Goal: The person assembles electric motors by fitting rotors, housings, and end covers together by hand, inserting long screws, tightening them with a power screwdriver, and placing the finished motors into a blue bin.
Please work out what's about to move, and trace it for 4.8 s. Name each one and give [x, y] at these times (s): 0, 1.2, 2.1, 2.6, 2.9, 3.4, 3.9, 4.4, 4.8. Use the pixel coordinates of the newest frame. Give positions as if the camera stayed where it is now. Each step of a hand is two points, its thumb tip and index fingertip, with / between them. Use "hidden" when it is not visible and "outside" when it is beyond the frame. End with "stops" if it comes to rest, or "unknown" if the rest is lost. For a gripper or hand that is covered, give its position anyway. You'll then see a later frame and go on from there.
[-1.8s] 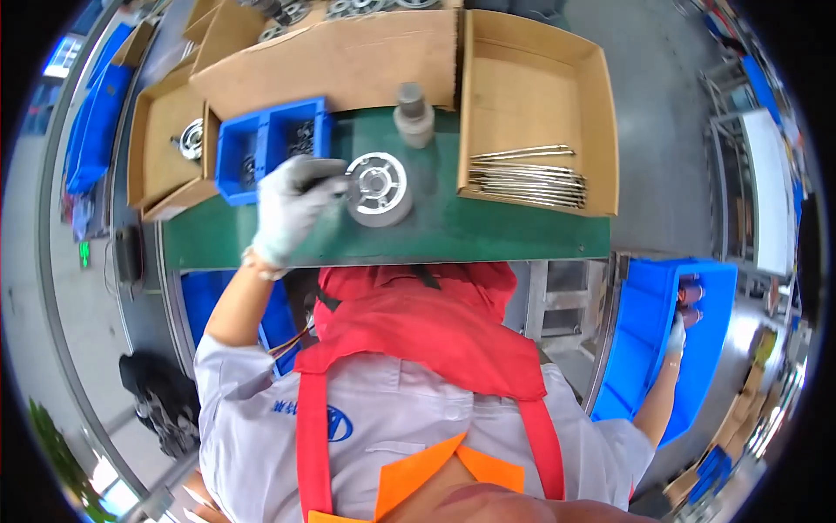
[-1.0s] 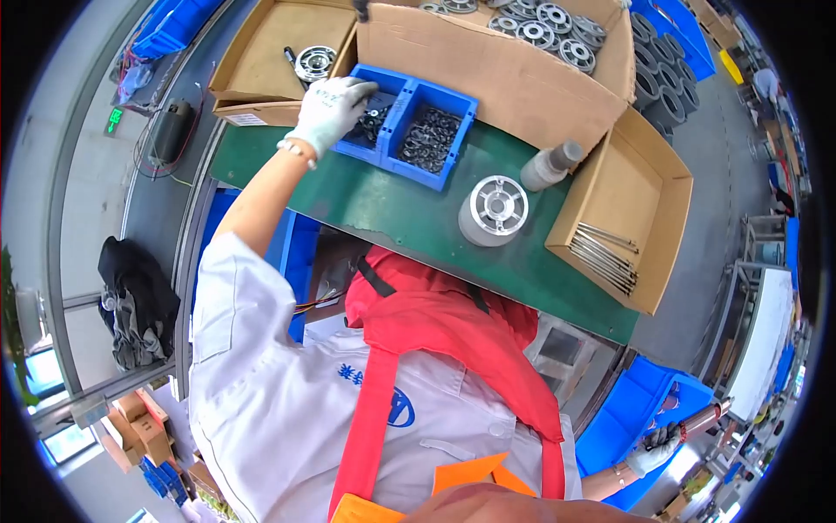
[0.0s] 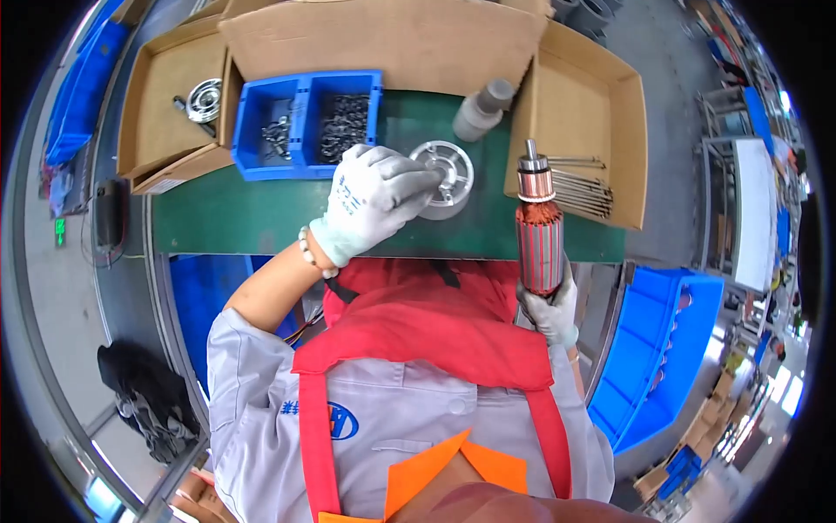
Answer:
round silver spoked end cover: [444, 177] [440, 176] [428, 203] [441, 197] [444, 188] [458, 178] [448, 177] stops
rotor with copper windings: [539, 233] [550, 248] [439, 168] [460, 167] [455, 159] [450, 171] stops
grey stepped guide sleeve: [482, 110] [482, 110] [482, 110] [481, 104] [653, 79] [499, 120] stops
dark grey cylindrical motor housing: hidden hidden hidden hidden hidden [621, 11] [608, 14] [618, 222] [501, 241]
left hand: [423, 196]/[431, 179] [448, 213]/[435, 140] [438, 217]/[431, 142] [450, 223]/[431, 147] [454, 215]/[435, 147] [460, 214]/[433, 139] [391, 227]/[375, 189] [482, 294]/[508, 245] [469, 315]/[461, 223]
right hand: [518, 291]/[541, 246] [532, 264]/[555, 216] [410, 179]/[420, 146] [467, 114]/[485, 84] [706, 84]/[716, 21] [621, 6]/outside [608, 25]/[615, 19] [623, 285]/[639, 248] [502, 286]/[504, 262]

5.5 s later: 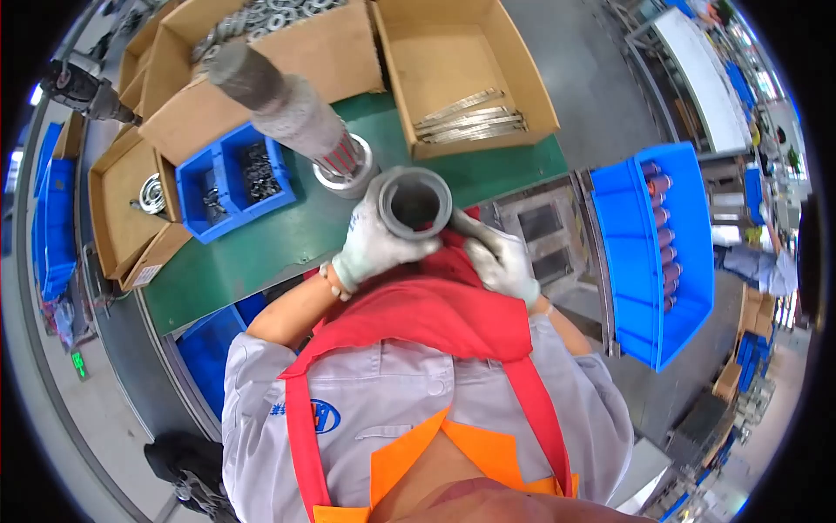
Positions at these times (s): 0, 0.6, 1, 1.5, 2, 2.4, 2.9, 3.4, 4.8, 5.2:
rotor with copper windings: [338, 156] [339, 154] [352, 164] [367, 174] [380, 183] [402, 183] [399, 178] [390, 173] hidden [320, 123]
grey stepped guide sleeve: [281, 105] [281, 105] [185, 74] [250, 113] [346, 96] [359, 92] stops
dark grey cylindrical motor housing: [415, 205] [175, 66] [291, 118] [318, 174] [380, 192] [394, 192] [394, 190] [388, 187] [356, 145] [338, 147]
right hand: [472, 242]/[459, 215] [299, 162]/[303, 87] [212, 96]/[158, 40] [228, 131]/[213, 93] [337, 89]/[329, 67] [353, 177]/[340, 85] [339, 180]/[318, 110] [336, 189]/[321, 110] [347, 97]/[328, 51] [330, 99]/[310, 76]

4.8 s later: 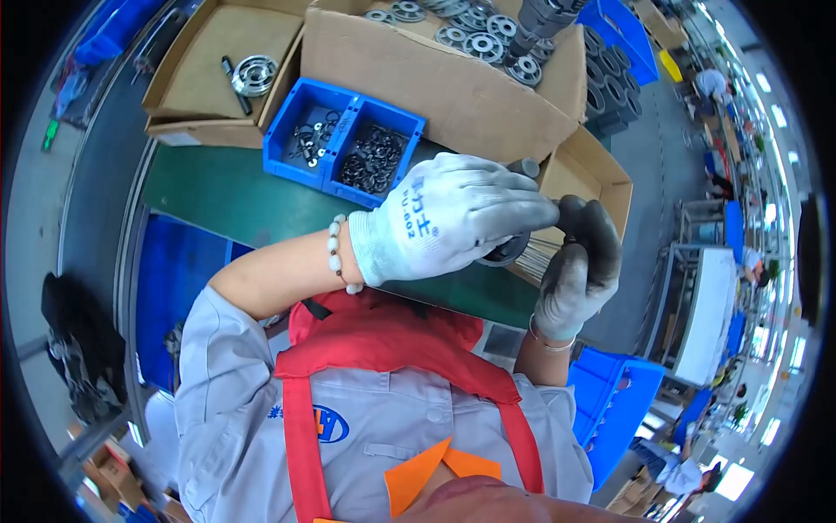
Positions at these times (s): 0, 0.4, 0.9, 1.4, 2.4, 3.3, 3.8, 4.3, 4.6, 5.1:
rotor with copper windings: hidden [497, 223] [498, 224] [498, 219] [517, 221] hidden hidden hidden hidden hidden
dark grey cylindrical motor housing: [503, 248] [472, 226] [464, 231] [471, 227] [451, 245] stops
end cover with red and yellow wires: hidden hidden [170, 348] [137, 301] [587, 232] [519, 222] stops
long steel screw: hidden hidden hidden hidden hidden hidden hidden [535, 237] [563, 239] [592, 354]
long steel screw: hidden hidden hidden hidden hidden hidden hidden [535, 230] [564, 234] [607, 344]
left hand: [504, 236]/[541, 215] [269, 295]/[269, 283] [183, 347]/[175, 343] [131, 329]/[134, 318] [506, 252]/[514, 187] [506, 251]/[529, 179] [416, 202]/[410, 84] [478, 394]/[496, 364] [539, 360]/[564, 337] [554, 347]/[585, 333]
right hand: [569, 252]/[587, 204] [541, 220]/[545, 187] [546, 212]/[560, 175] [537, 213]/[538, 188] [554, 271]/[615, 210] [486, 273]/[535, 195] [656, 225]/[663, 196] [568, 249]/[564, 242] [595, 260]/[592, 252] [618, 381]/[622, 366]

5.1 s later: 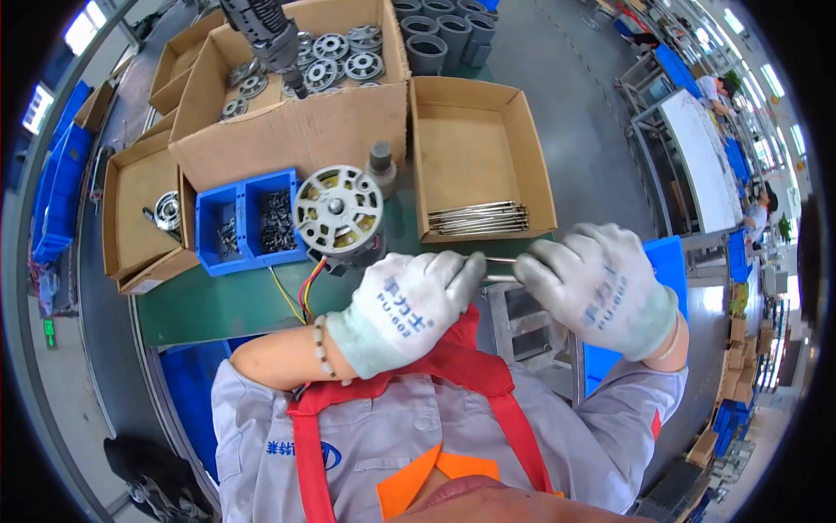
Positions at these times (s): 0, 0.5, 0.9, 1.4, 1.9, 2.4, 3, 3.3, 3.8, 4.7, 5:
long steel screw: [496, 278] [252, 106] [326, 104] [347, 102] [371, 118] [368, 121] [355, 131] stops
long steel screw: [503, 260] [456, 211] [443, 210] [380, 232] hidden hidden [352, 247] [354, 248] [352, 250] [355, 251] [357, 254]
left hand: [458, 292]/[476, 262] [274, 122]/[305, 114] [331, 139]/[358, 139] [334, 156]/[347, 149] [337, 175]/[352, 169] [324, 184]/[346, 176] [323, 186]/[343, 167] [322, 188]/[342, 174] stops
right hand: [548, 289]/[537, 273] [539, 231]/[525, 205] [529, 229]/[507, 195] [481, 240]/[441, 207] [365, 242]/[348, 221] [362, 249]/[328, 222] [361, 268]/[340, 228] [361, 268]/[342, 230] [360, 270]/[340, 228] [363, 273]/[340, 230] [367, 275]/[345, 232]

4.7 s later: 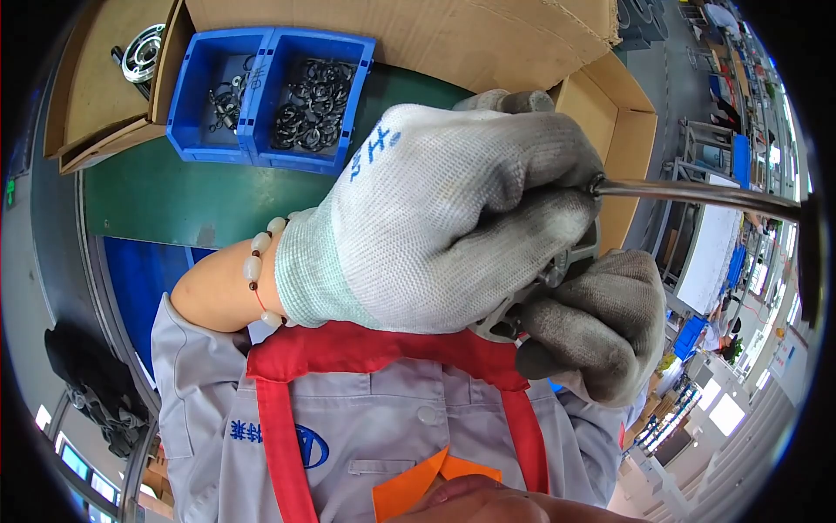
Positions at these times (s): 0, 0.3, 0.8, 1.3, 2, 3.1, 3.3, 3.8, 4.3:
end cover with red and yellow wires: [545, 278] [545, 278] [545, 278] [545, 278] hidden [537, 284] [519, 264] [521, 262] [511, 253]
long steel screw: [669, 190] [668, 191] [672, 192] [665, 194] [651, 202] hidden hidden hidden hidden
left hand: [538, 204]/[566, 192] [534, 197]/[566, 194] [538, 196]/[567, 199] [540, 193]/[573, 200] [544, 194]/[562, 193] [500, 309]/[533, 151] [495, 279]/[513, 152] [481, 307]/[542, 154] [488, 342]/[542, 162]
right hand: [499, 352]/[529, 316] [503, 356]/[531, 319] [499, 354]/[528, 320] [506, 356]/[526, 329] [505, 370]/[528, 332] [572, 271]/[593, 193] [561, 239]/[581, 184] [579, 261]/[570, 177] [551, 283]/[574, 189]

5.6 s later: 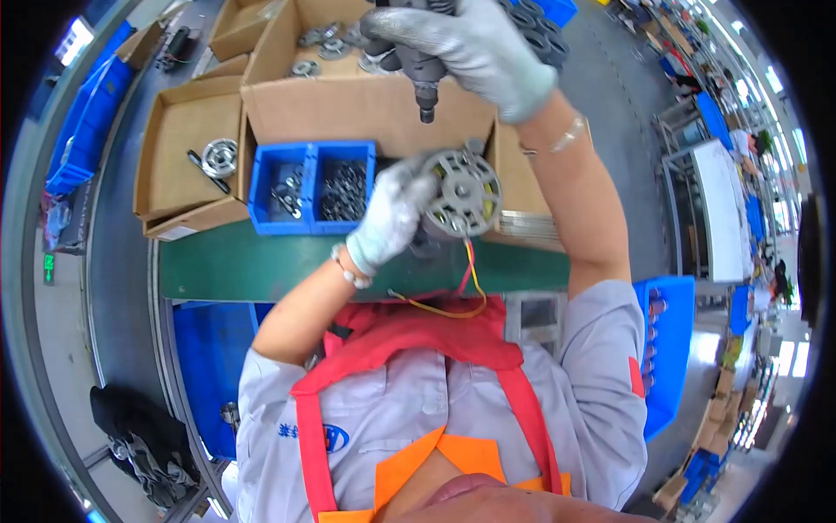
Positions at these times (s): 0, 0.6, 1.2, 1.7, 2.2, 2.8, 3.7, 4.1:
dark grey cylindrical motor housing: [435, 228] [441, 240] [443, 238] [434, 244] [439, 242] [445, 239] [440, 242] [422, 253]
end cover with red and yellow wires: [460, 194] [449, 215] [456, 194] hidden hidden [441, 200] [438, 197] [419, 188]
long steel screw: [468, 153] hidden hidden hidden hidden hidden [436, 162] [407, 142]
long steel screw: [460, 225] [460, 226] [460, 226] hidden hidden [443, 228] [441, 228] [424, 222]
black power screwdriver: [421, 46] [542, 116] [493, 57] [526, 108] [432, 98] [397, 13] [468, 45] [468, 45]
left hand: [433, 182]/[453, 159] [425, 183]/[434, 169] [423, 189]/[441, 155] [414, 188]/[422, 166] [419, 201]/[420, 178] [409, 188]/[410, 151] [449, 257]/[434, 181] [449, 258]/[420, 168]
right hand: [377, 58]/[376, 38] [467, 184]/[457, 107] [489, 32]/[438, 31] [473, 145]/[475, 65] [460, 214]/[481, 120] [451, 91]/[447, 35] [506, 219]/[512, 168] [475, 236]/[478, 194]

